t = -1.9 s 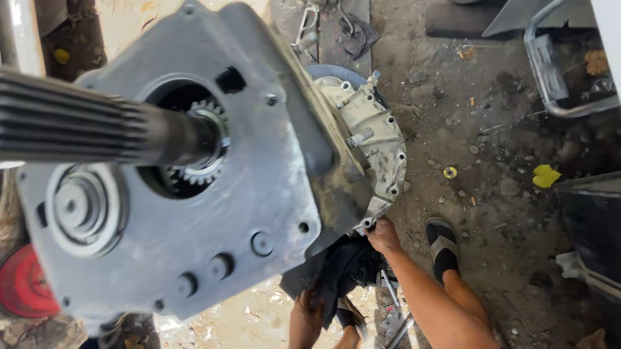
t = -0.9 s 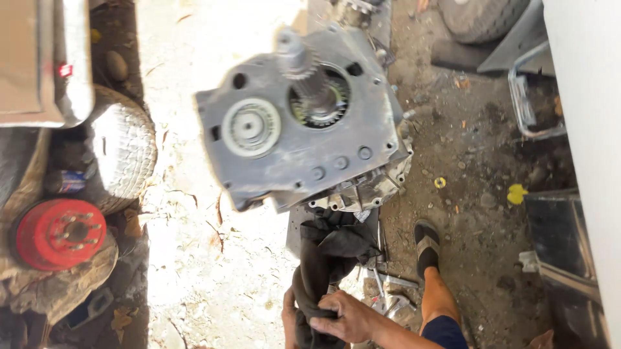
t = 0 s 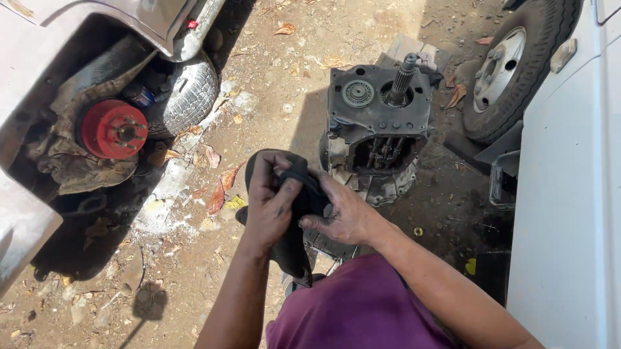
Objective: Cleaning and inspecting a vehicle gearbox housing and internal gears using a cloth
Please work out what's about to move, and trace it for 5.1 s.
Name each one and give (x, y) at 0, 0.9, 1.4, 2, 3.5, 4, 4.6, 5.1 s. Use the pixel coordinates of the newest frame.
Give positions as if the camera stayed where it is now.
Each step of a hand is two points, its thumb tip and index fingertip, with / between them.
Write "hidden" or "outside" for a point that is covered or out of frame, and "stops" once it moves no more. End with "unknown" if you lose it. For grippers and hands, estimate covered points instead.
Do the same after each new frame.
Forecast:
black cloth: (293, 208) (345, 233) (370, 230) (376, 241) (377, 264) (413, 214) (423, 201) (408, 200)
left hand: (298, 175)/(285, 168) (313, 216)/(310, 220) (306, 208)/(319, 216) (339, 220)/(345, 228) (371, 230)/(378, 241) (386, 136)/(383, 137) (362, 142)/(367, 140) (349, 139)/(353, 136)
right hand: (300, 224)/(303, 173) (354, 204)/(349, 207) (385, 212)/(379, 207) (387, 239)/(367, 208) (373, 217)/(375, 225) (419, 128)/(416, 136) (417, 121)/(414, 127) (419, 120)/(416, 126)

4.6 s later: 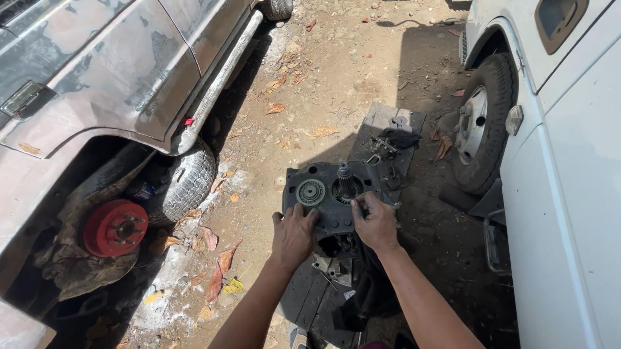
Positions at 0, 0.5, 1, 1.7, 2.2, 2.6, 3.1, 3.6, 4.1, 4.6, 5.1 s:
black cloth: (372, 281) (357, 281) (356, 281) (352, 282) (354, 281) (351, 286) (348, 285) (352, 283) stops
left hand: (308, 224)/(314, 219) (297, 221)/(301, 216) (297, 223)/(302, 217) (296, 218)/(303, 215) (289, 218)/(293, 212) (294, 211)/(299, 210) (295, 208)/(299, 208) (285, 214)/(289, 215) (287, 214)/(285, 217) (302, 211)/(303, 210) (323, 215)/(322, 213)

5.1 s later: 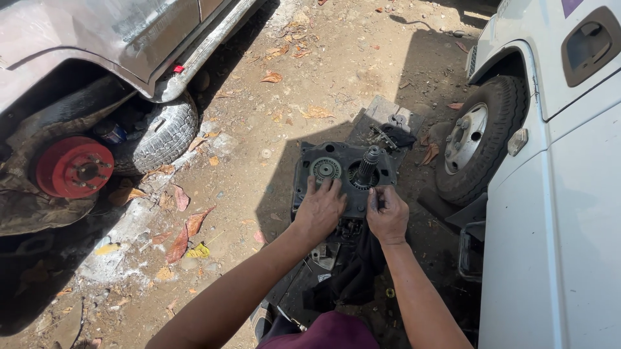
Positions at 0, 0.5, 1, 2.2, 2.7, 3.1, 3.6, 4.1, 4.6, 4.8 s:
left hand: (338, 200)/(337, 197) (340, 204)/(342, 198) (338, 201)/(336, 198) (332, 196)/(329, 195) (333, 198)/(333, 196) (324, 196)/(325, 192) (333, 196)/(331, 197) (331, 202)/(332, 198) (329, 203)/(333, 201) (310, 188)/(311, 187)

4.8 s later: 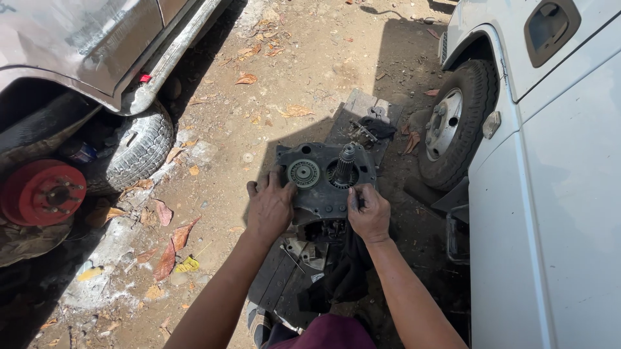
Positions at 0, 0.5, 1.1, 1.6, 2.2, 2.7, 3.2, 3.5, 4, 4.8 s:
black cloth: (347, 271) (348, 272) (349, 272) (346, 272) (349, 275) (351, 274) (344, 297) (345, 299) (354, 307) (356, 303)
left hand: (289, 193)/(291, 192) (298, 194)/(298, 195) (289, 205)/(298, 194) (298, 209)/(305, 196) (323, 233)/(329, 236) (296, 231)/(314, 232) (332, 249)/(341, 257) (329, 247)/(338, 265) (336, 258)/(343, 280) (297, 201)/(291, 191)
right hand: (355, 187)/(354, 192) (355, 188)/(355, 194) (356, 187)/(355, 193) (355, 187)/(353, 193) (353, 192)/(355, 194) (352, 190)/(354, 194) (336, 252)/(348, 250) (337, 262)/(336, 247) (348, 282)/(345, 260) (363, 279)/(353, 255)

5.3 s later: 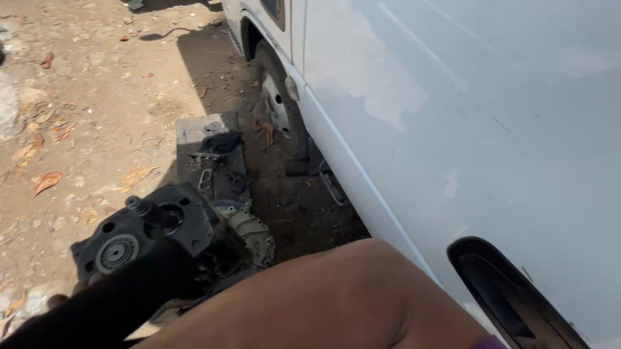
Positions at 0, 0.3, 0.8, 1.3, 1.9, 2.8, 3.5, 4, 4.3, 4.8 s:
black cloth: (112, 301) (122, 320) outside (255, 299) (243, 294) (246, 301) (246, 296) stops
left hand: (163, 296)/(162, 276) (168, 294)/(168, 274) (156, 296)/(153, 284) (159, 292)/(170, 275) (162, 288)/(171, 272) (184, 282)/(194, 264) (181, 300)/(181, 270) (194, 307)/(195, 278) (163, 316)/(155, 283) (172, 302)/(169, 271)

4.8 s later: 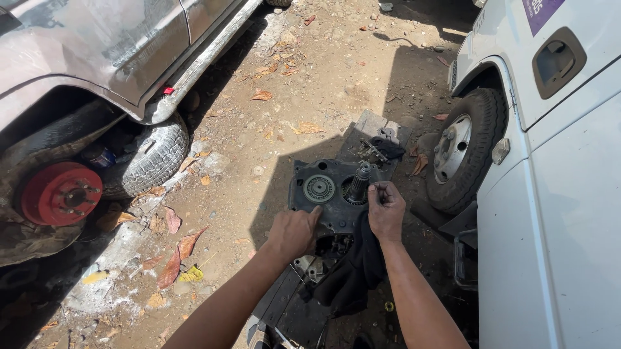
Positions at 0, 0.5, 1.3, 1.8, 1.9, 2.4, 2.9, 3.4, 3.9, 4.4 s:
left hand: (307, 227)/(318, 205) (310, 238)/(314, 229) (296, 219)/(305, 199) (300, 216)/(308, 195) (309, 222)/(318, 203) (326, 229)/(338, 211) (310, 204)/(311, 211) (303, 207)/(306, 211) (327, 214)/(324, 215) (323, 218)/(322, 217)

